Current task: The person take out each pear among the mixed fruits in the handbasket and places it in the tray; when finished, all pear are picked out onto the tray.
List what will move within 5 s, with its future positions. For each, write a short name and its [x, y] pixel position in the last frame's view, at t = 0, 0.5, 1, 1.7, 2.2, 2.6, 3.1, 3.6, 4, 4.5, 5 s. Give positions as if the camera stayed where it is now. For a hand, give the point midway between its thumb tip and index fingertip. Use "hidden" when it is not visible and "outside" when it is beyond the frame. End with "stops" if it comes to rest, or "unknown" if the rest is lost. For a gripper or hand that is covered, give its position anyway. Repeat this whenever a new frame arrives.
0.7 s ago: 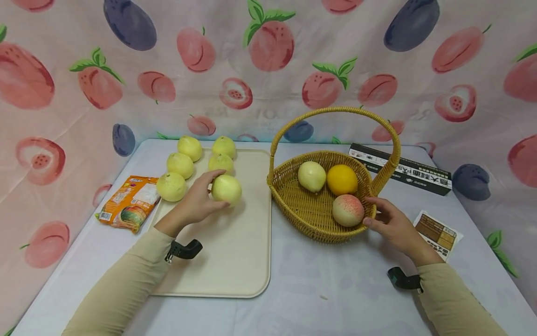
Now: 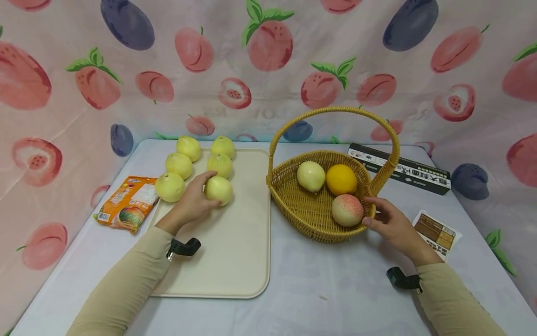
pale yellow pear: [310, 176] [310, 176] [310, 176] [310, 176] [310, 176] [310, 176] [312, 176] [312, 177] [313, 178] [316, 180] [320, 190]
left hand: [220, 187] [220, 185] [222, 184] [231, 181] [271, 194] [301, 192] [318, 182] [321, 179] [321, 180] [321, 182] [325, 188]

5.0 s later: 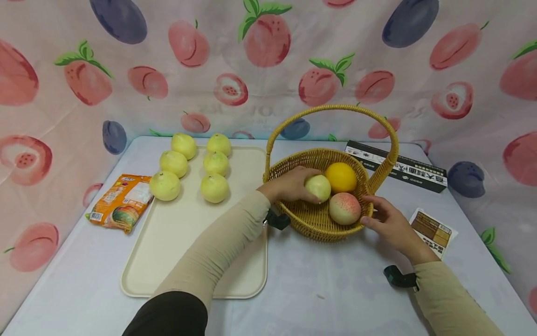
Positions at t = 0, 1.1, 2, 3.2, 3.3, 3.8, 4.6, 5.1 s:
pale yellow pear: [317, 189] [317, 188] [320, 185] [270, 203] [265, 204] [236, 203] [191, 191] [181, 188]
left hand: [323, 187] [321, 187] [328, 180] [274, 199] [269, 199] [239, 199] [194, 185] [184, 181]

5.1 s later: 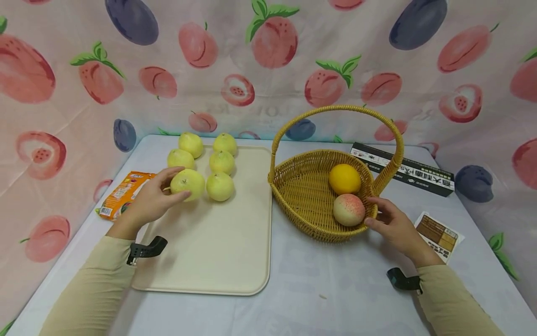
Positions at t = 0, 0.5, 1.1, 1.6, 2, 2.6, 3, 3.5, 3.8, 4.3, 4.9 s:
pale yellow pear: [188, 186] [193, 186] [202, 192] [201, 193] [200, 191] [200, 186] [200, 183] stops
left hand: [191, 179] [196, 181] [204, 185] [202, 185] [200, 184] [198, 179] [198, 176] [202, 173] [214, 170] [232, 170] [232, 170]

